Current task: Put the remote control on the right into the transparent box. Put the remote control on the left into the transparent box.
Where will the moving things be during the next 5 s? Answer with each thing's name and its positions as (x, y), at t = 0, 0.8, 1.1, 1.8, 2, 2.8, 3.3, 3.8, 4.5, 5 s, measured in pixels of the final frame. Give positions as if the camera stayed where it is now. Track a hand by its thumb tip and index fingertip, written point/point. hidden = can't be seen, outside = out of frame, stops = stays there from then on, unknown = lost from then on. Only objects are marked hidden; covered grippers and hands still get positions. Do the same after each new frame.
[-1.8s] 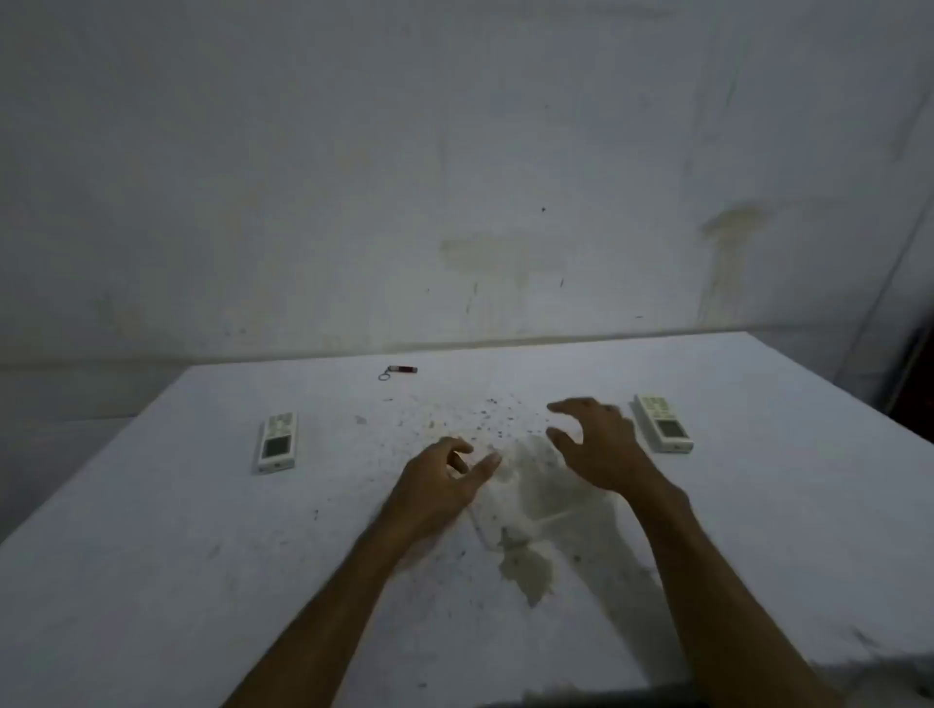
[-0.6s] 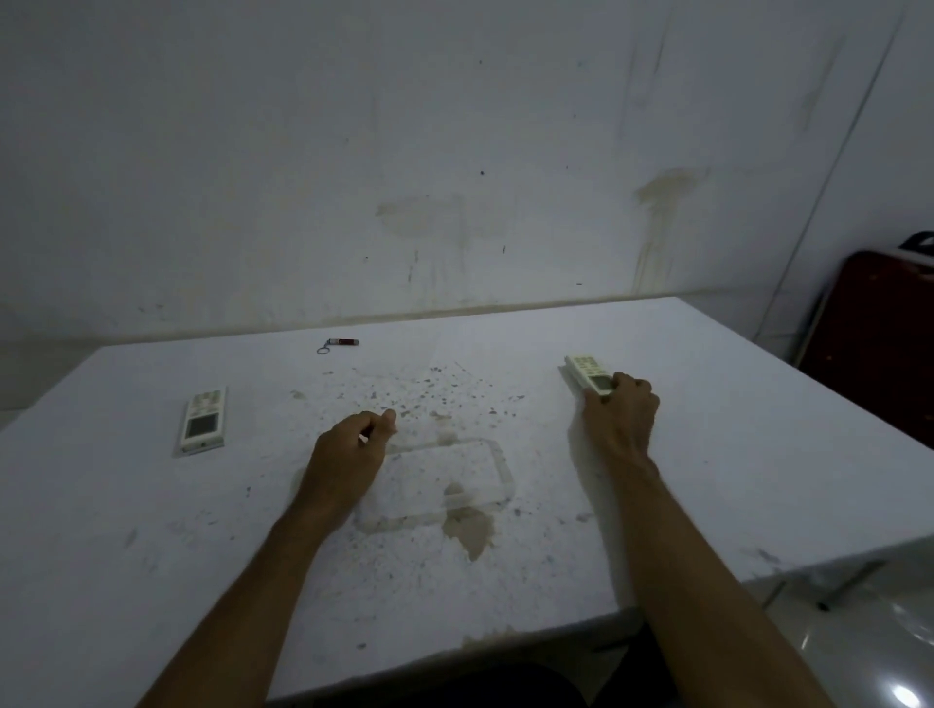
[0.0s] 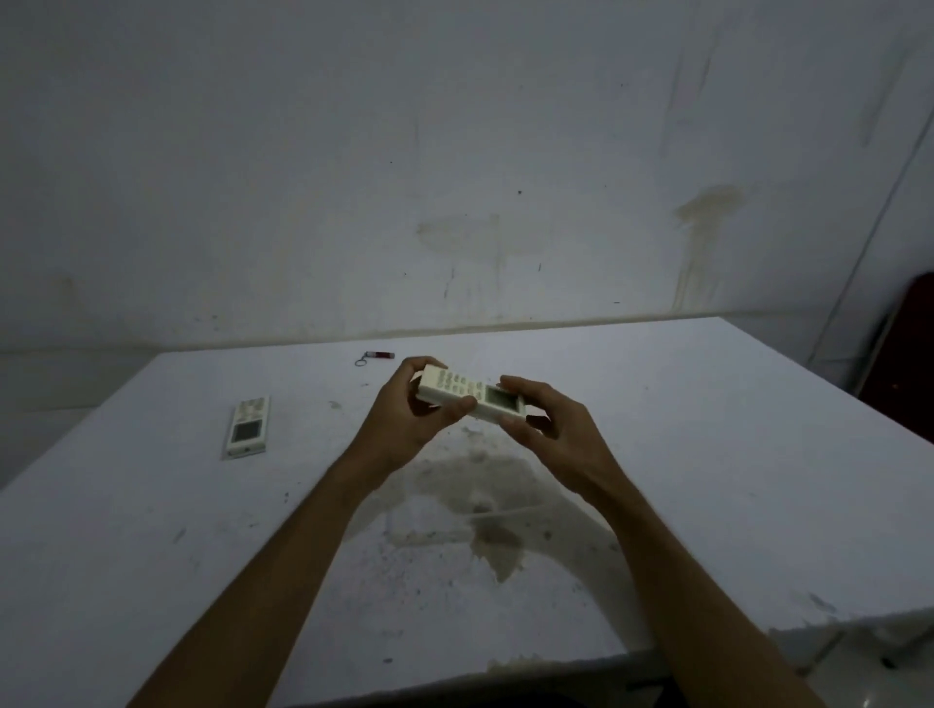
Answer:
cream remote control: (471, 394) (481, 448) (469, 469) (456, 473) (455, 470) (451, 460) stops
white remote control: (248, 426) (248, 426) (248, 426) (248, 426) (248, 426) (251, 413) (336, 387) (421, 390) (440, 404) (479, 479)
left hand: (469, 400)/(447, 372) (469, 474)/(440, 400) (463, 514)/(437, 431) (467, 515)/(434, 436) (466, 513)/(435, 432) (297, 423)/(270, 411) (339, 401)/(339, 363) (435, 410)/(408, 365) (404, 392)/(411, 402) (456, 533)/(442, 431)
right hand: (503, 416)/(502, 381) (499, 467)/(492, 425) (489, 477)/(484, 445) (482, 461)/(493, 439) (481, 458)/(490, 443) (438, 430)/(435, 400) (453, 391)/(450, 395) (441, 381)/(436, 380) (423, 423)/(430, 379) (477, 490)/(467, 455)

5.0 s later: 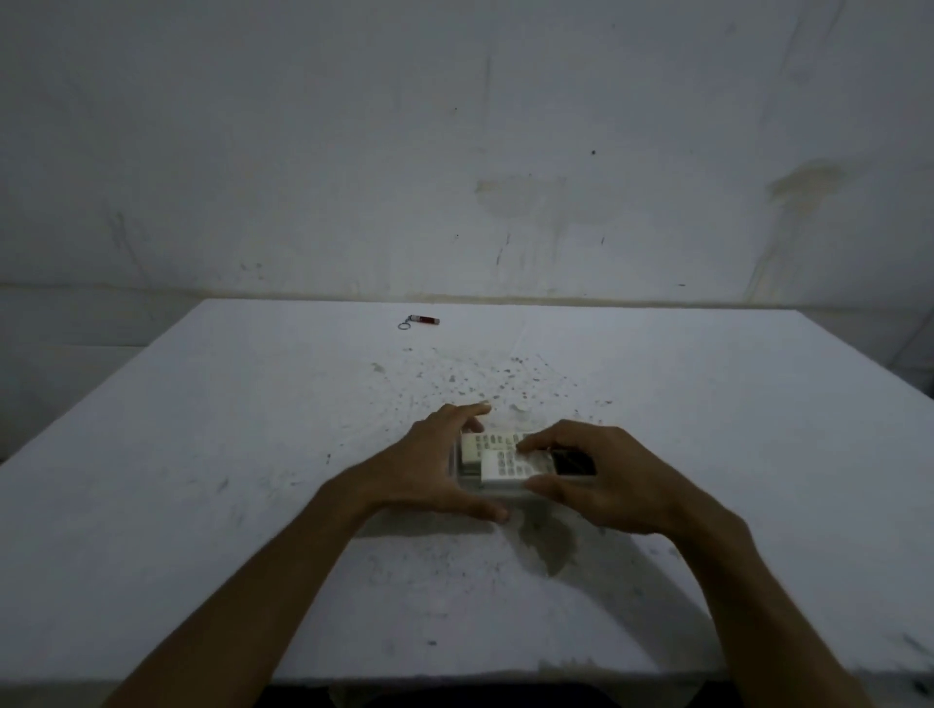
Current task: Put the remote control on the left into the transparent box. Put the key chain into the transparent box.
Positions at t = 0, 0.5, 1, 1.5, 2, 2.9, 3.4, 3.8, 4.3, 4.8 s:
white remote control: (536, 464) (514, 478) (517, 470) stops
red key chain: (422, 320) (422, 320) (422, 320) (422, 320) (422, 320) (430, 316) (447, 294) (517, 344) (528, 355) (536, 353)
left hand: (505, 518)/(492, 408) (502, 509)/(491, 406) (502, 505)/(496, 422) (502, 507)/(493, 421) (498, 482)/(493, 380) (422, 316)/(428, 311) (438, 299)/(440, 302) (503, 344)/(505, 347) (514, 389)/(519, 353) (512, 371)/(518, 361)
right hand: (531, 475)/(521, 436) (519, 475)/(504, 456) (580, 470)/(566, 458) (544, 462)/(549, 434) (537, 430)/(544, 417) (519, 360)/(529, 337) (526, 353)/(522, 351) (536, 340)/(523, 322) (543, 348)/(534, 330) (547, 346)/(529, 328)

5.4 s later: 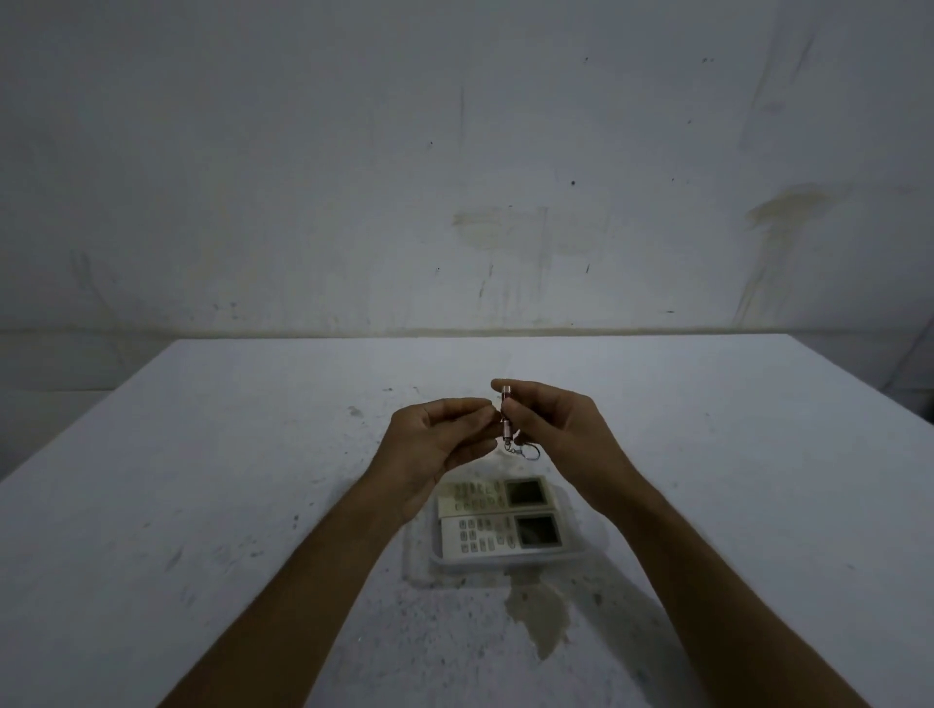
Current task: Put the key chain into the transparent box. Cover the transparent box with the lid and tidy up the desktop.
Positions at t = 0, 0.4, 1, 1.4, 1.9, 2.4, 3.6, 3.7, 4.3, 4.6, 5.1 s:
red key chain: (506, 419) (523, 402) (502, 417) (508, 412) (523, 417) (572, 490) (574, 532) stops
transparent plastic lid: (462, 385) (462, 385) (462, 385) (462, 385) (462, 385) (462, 385) (462, 385) (462, 385) (462, 385) (466, 380) (471, 352)
left hand: (485, 413)/(491, 406) (516, 439)/(520, 432) (485, 414)/(492, 405) (485, 411)/(500, 401) (514, 435)/(503, 400) (578, 549)/(547, 459) (551, 533)/(549, 475) (551, 536)/(548, 476) (498, 402)/(487, 389) (506, 397)/(490, 392) (471, 353)/(465, 361)
right hand: (509, 404)/(496, 381) (536, 383)/(521, 365) (509, 405)/(491, 389) (511, 399)/(502, 386) (524, 416)/(517, 397) (566, 472)/(557, 459) (567, 514)/(552, 495) (567, 508)/(551, 499) (547, 421)/(528, 411) (528, 421)/(536, 390) (546, 395)/(554, 370)

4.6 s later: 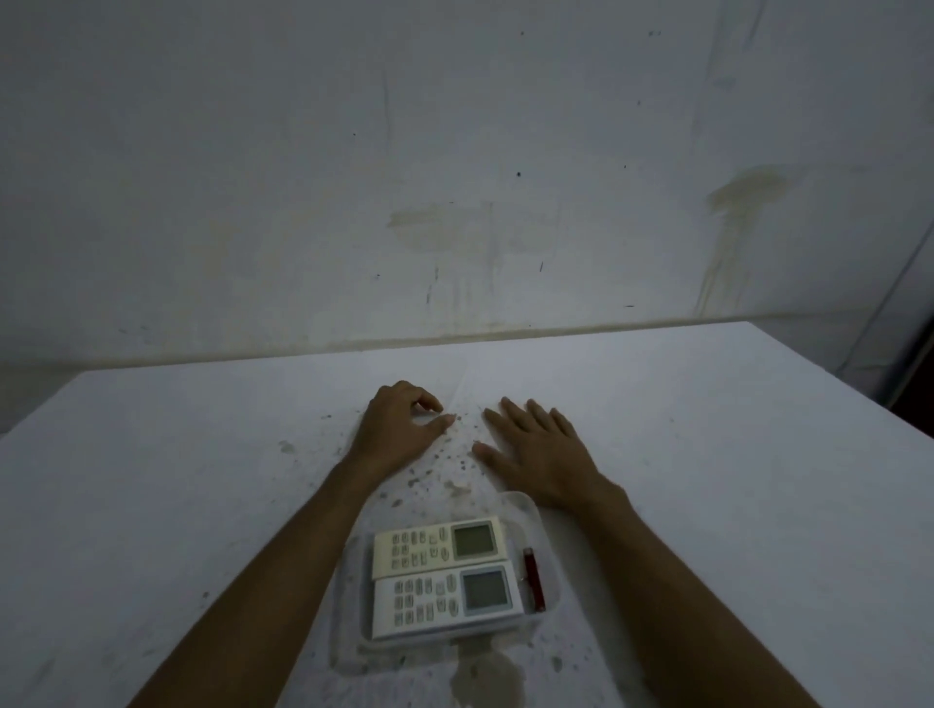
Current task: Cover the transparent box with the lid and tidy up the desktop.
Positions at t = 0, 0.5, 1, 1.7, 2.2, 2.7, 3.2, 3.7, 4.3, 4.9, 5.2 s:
transparent plastic lid: (419, 394) (420, 365) (446, 367) (465, 506) (454, 537) (458, 546) (471, 541) (471, 546) (471, 553) (464, 546) (463, 549)
left hand: (457, 418)/(439, 413) (412, 374)/(407, 383) (345, 382)/(360, 398) (391, 452)/(392, 445) (374, 506)/(365, 504) (373, 528)/(365, 521) (392, 510)/(403, 475) (411, 550)/(404, 487) (430, 600)/(408, 500) (482, 590)/(434, 487) (486, 608)/(436, 488)
right hand: (480, 445)/(490, 406) (497, 416)/(507, 385) (545, 364)/(539, 339) (546, 476)/(544, 444) (540, 485)/(541, 448) (534, 491)/(529, 459) (549, 499)/(542, 474) (548, 499)/(543, 481) (551, 499)/(546, 481) (544, 495)/(539, 481) (541, 496)/(535, 488)

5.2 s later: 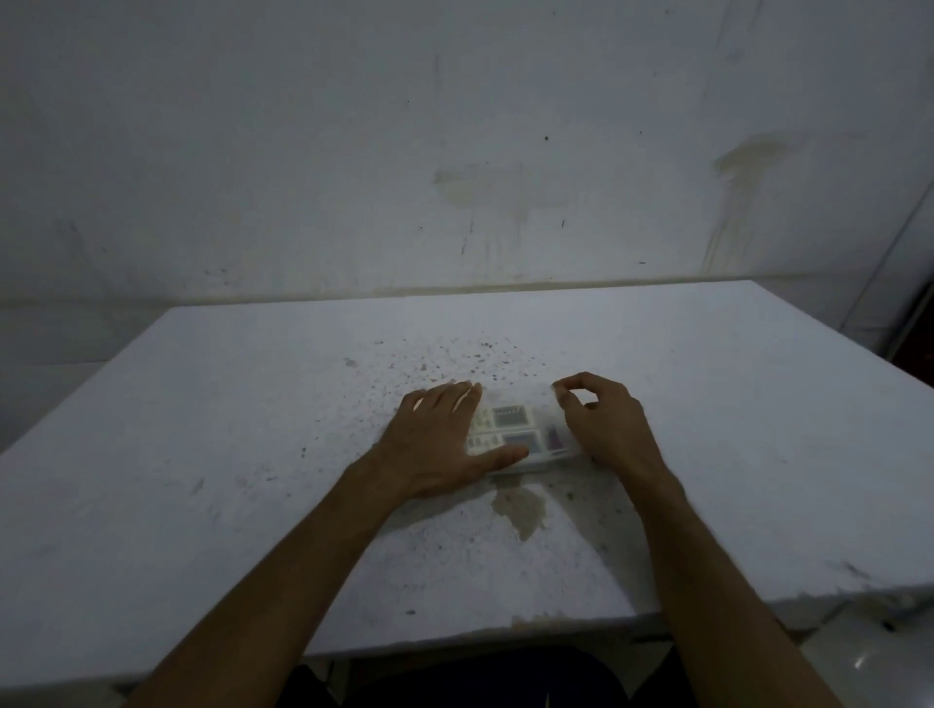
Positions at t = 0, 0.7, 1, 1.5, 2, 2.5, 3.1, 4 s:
cream remote control: (487, 418) (453, 410) (452, 411) (458, 409) (456, 415) (454, 413) (463, 414) (456, 408)
white remote control: (495, 442) (459, 429) (456, 431) (454, 435) (456, 438) (455, 435) (462, 437) (463, 436)
red key chain: (553, 439) (502, 427) (499, 426) (498, 428) (498, 433) (497, 431) (505, 430) (518, 429)
transparent plastic box: (499, 441) (454, 431) (452, 431) (452, 432) (450, 435) (454, 434) (458, 435) (466, 429)
transparent plastic lid: (499, 422) (454, 415) (452, 415) (455, 417) (453, 419) (457, 419) (460, 420) (466, 418)
left hand: (519, 452)/(477, 382) (496, 444)/(467, 377) (497, 443)/(469, 376) (497, 449)/(474, 375) (500, 444)/(468, 376) (497, 445)/(472, 376) (501, 445)/(473, 378) (467, 417)/(447, 373)
right hand: (561, 384)/(556, 382) (523, 430)/(511, 415) (516, 430)/(511, 418) (517, 435)/(510, 445) (513, 439)/(518, 435) (497, 391)/(506, 399) (498, 376)/(501, 388) (530, 385)/(524, 391)

